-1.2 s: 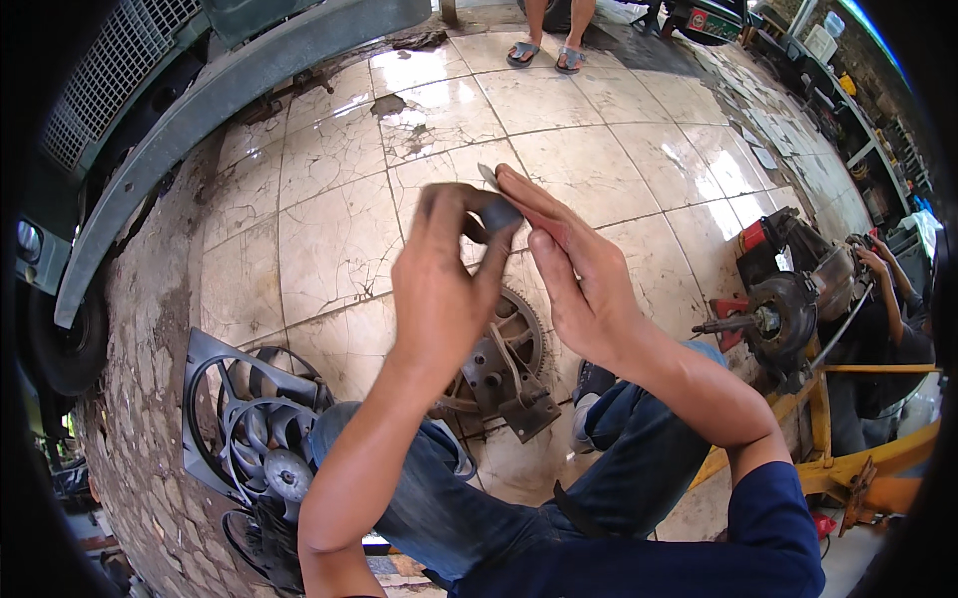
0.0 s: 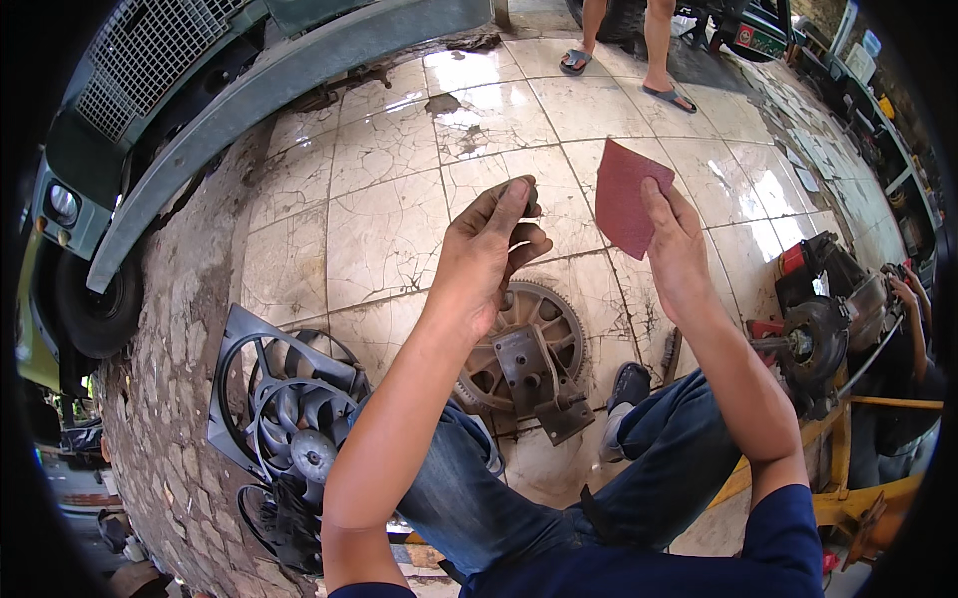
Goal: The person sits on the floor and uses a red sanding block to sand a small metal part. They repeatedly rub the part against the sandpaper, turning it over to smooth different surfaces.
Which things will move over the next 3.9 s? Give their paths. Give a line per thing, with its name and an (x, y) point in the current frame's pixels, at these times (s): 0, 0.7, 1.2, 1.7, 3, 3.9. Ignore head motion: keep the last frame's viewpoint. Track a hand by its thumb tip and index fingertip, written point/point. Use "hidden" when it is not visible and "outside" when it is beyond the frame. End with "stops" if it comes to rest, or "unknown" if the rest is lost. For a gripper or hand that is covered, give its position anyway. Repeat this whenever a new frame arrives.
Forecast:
red sandpaper sheet: (629, 197) (593, 206) (602, 202) (598, 206) (609, 211) (619, 207)
small dark cylindrical part: (528, 199) (583, 234) (579, 212) (586, 236) (576, 209) (594, 227)
left hand: (525, 191)/(529, 188) (582, 258)/(573, 214) (587, 239)/(565, 196) (590, 252)/(583, 214) (590, 224)/(566, 188) (594, 248)/(581, 205)
right hand: (652, 174)/(626, 179) (595, 223)/(569, 188) (602, 226)/(577, 189) (607, 214)/(574, 191) (623, 219)/(595, 191) (632, 214)/(596, 200)

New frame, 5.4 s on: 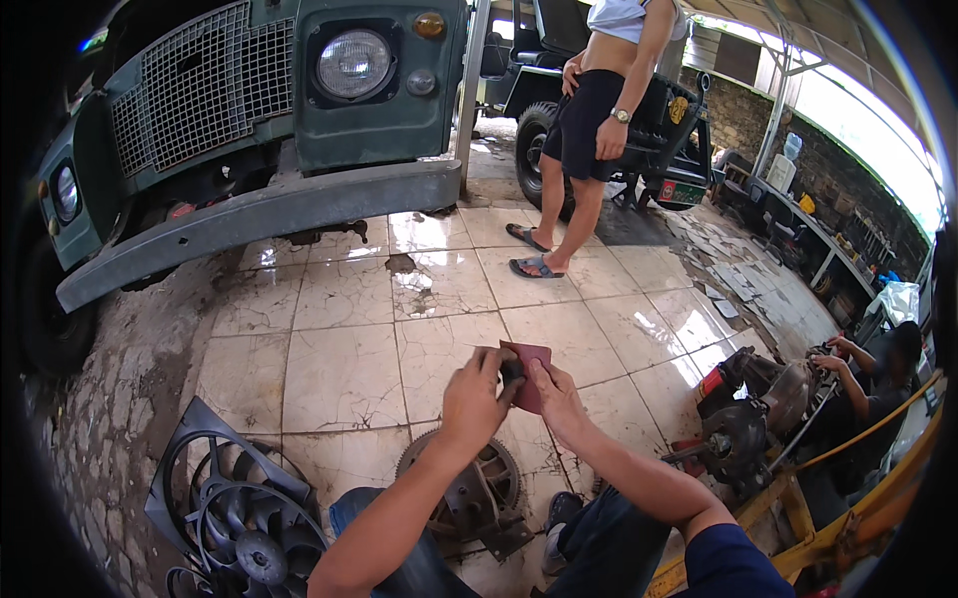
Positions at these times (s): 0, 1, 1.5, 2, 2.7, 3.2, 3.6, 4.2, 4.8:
red sandpaper sheet: (530, 374) (522, 369) (522, 366) (547, 321) (522, 360) (519, 366) (505, 364) (535, 340) (522, 388)
small dark cylindrical part: (510, 371) (501, 354) (497, 351) (470, 324) (505, 364) (506, 366) (487, 360) (492, 398) (481, 431)
left hand: (517, 383)/(508, 358) (511, 362)/(498, 343) (505, 363)/(496, 342) (483, 338)/(466, 318) (513, 372)/(503, 347) (512, 373)/(501, 349) (493, 374)/(484, 346) (493, 418)/(485, 385) (483, 441)/(462, 412)
right hand: (535, 360)/(511, 366) (529, 349)/(507, 359) (529, 349)/(510, 356) (576, 307)/(551, 308) (533, 345)/(508, 352) (527, 350)/(503, 364) (517, 351)/(492, 358) (562, 318)/(529, 332) (526, 400)/(505, 373)

